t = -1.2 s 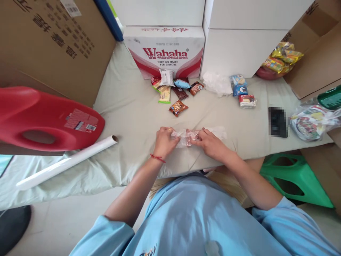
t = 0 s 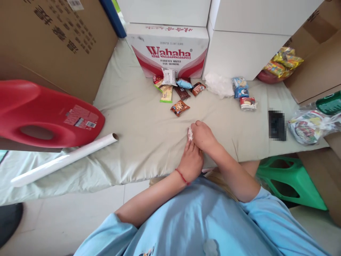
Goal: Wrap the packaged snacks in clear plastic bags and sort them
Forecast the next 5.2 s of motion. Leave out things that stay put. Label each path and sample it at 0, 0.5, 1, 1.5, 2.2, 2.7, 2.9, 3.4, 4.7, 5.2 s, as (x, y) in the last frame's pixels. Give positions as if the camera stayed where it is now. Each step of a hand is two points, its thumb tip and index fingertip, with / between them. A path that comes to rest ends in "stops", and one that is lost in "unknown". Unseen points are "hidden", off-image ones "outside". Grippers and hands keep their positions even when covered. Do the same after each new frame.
brown snack packet in clear plastic wrap: (193, 134) (208, 130) (232, 105) (231, 105) (227, 104) stops
crumpled clear plastic bag: hidden hidden hidden (217, 86) (196, 120) (191, 130) (197, 126) (192, 129) stops
left hand: (202, 155)/(204, 144) (166, 167)/(169, 167) (156, 165)/(161, 160) (152, 166)/(158, 163) (184, 114)/(184, 117) (185, 121)/(184, 122) (179, 117)/(179, 121) (183, 122)/(181, 123) (180, 121)/(181, 120) (177, 120)/(175, 121)
right hand: (193, 131)/(191, 132) (213, 131)/(210, 124) (235, 100)/(234, 100) (222, 91)/(219, 85) (202, 126)/(204, 126) (194, 135)/(195, 137) (202, 132)/(202, 132) (200, 135)/(200, 135) (208, 132)/(209, 130) (209, 132)/(209, 131)

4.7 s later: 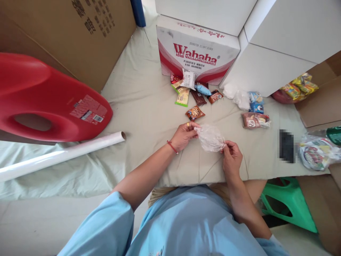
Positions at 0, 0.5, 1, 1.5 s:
right hand: (224, 145)/(224, 143) (225, 146)/(224, 144) (229, 146)/(230, 146) (230, 146)/(231, 147)

